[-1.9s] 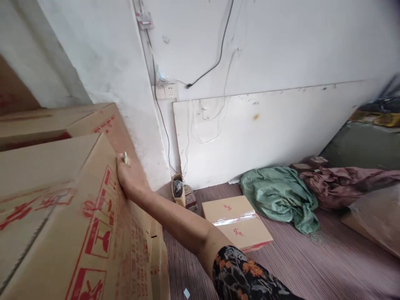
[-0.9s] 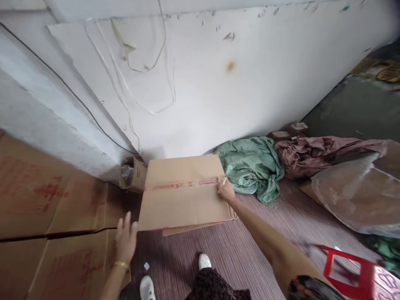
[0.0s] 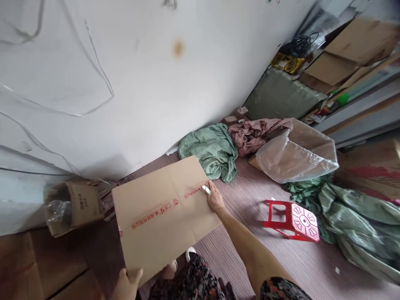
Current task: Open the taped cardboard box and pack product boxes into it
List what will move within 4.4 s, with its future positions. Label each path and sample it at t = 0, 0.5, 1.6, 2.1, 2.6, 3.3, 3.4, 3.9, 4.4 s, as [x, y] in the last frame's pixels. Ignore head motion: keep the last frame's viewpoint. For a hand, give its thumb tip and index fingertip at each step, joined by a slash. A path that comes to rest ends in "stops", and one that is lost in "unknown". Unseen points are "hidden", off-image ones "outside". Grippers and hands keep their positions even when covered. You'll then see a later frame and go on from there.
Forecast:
large taped cardboard box: [164, 215] [169, 204] [185, 195] [185, 196] [183, 204] [179, 215] [180, 216] [183, 214] [184, 212]
small white utility knife: [206, 189] hidden [212, 174] [211, 175] [238, 189] [116, 243] [110, 246] [118, 235] [125, 253]
left hand: [137, 266]/[129, 269] [160, 209]/[160, 204] [204, 167]/[206, 171] [202, 167]/[204, 171] unknown

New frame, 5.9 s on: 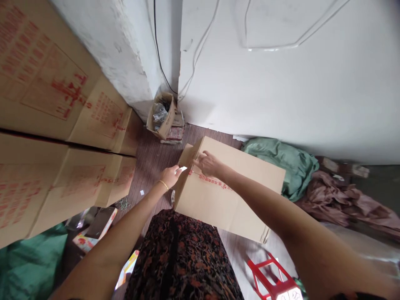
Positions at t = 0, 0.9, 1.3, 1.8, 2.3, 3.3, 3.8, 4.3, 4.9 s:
large taped cardboard box: [226, 187] [227, 187] [226, 187] [225, 188] [226, 189] [223, 189] [230, 184] [236, 187] [236, 187]
small white utility knife: [182, 169] [187, 169] [186, 171] [189, 172] [187, 174] [187, 175] [172, 178] [234, 185] [236, 173]
left hand: [180, 170]/[179, 174] [186, 168]/[184, 171] [184, 171]/[182, 174] [188, 171]/[186, 174] [184, 173]/[183, 177] [189, 174]/[186, 180] [176, 178]/[174, 183] [205, 177]/[204, 171] [194, 171]/[190, 169]
right hand: [201, 168]/[194, 163] [195, 165]/[191, 162] [194, 170]/[194, 163] [197, 173]/[195, 167] [198, 173]/[197, 167] [196, 174]/[195, 172] [196, 177]/[194, 171] [231, 187]/[228, 188] [236, 174]/[232, 175]

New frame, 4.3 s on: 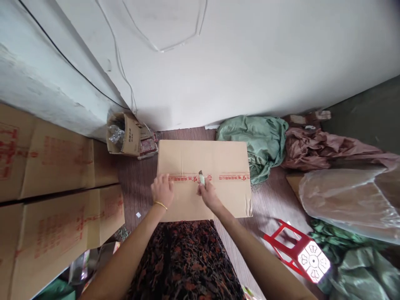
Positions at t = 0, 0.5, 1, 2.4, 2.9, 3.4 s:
small white utility knife: [201, 178] [204, 166] [205, 163] [202, 158] [206, 158] [211, 157]
left hand: [172, 182]/[171, 176] [161, 181]/[159, 180] [160, 182]/[163, 184] [183, 179]/[173, 183] [180, 178]/[177, 183] [191, 175]/[185, 178]
right hand: [198, 182]/[198, 183] [203, 167]/[201, 169] [205, 166]/[203, 169] [203, 163]/[202, 165] unknown

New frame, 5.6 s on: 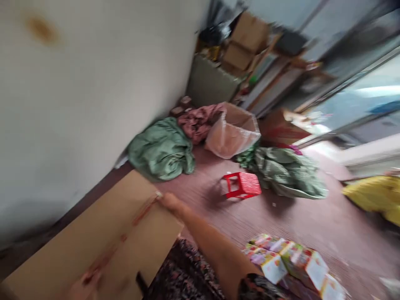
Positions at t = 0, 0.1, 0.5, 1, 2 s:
large taped cardboard box: [106, 248] [107, 259] [110, 265] [114, 261] [122, 266]
small white utility knife: [159, 196] [158, 199] [166, 214] [142, 221] [152, 235]
right hand: [157, 202]/[160, 203] [157, 202]/[158, 203] [164, 215]/[161, 216] [148, 218]/[149, 218] [160, 230]/[158, 234]

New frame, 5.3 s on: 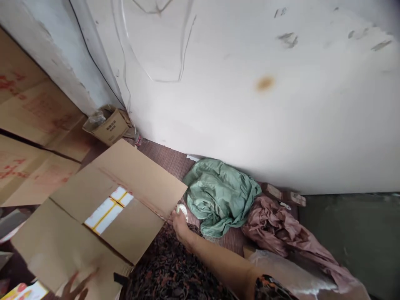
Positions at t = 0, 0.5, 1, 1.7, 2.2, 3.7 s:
large taped cardboard box: [106, 218] [113, 210] [120, 215] [133, 216] [136, 212] [124, 206]
small white utility knife: [178, 209] [152, 227] [162, 223] [184, 222] [185, 208] [151, 195]
right hand: [173, 211]/[170, 208] [156, 221]/[154, 222] [157, 223]/[157, 223] [177, 220]/[184, 218] [180, 203]/[185, 206] [155, 188]/[155, 191]

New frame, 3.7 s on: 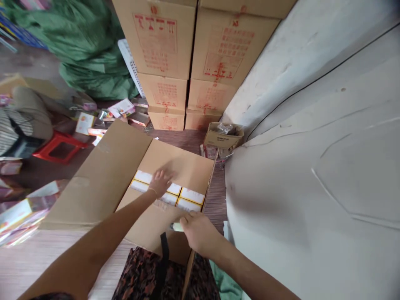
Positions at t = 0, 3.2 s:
large taped cardboard box: [164, 193] [150, 217]
left hand: [170, 182]/[172, 174] [118, 228]/[121, 231]
right hand: [186, 229]/[183, 229] [176, 205]/[167, 200]

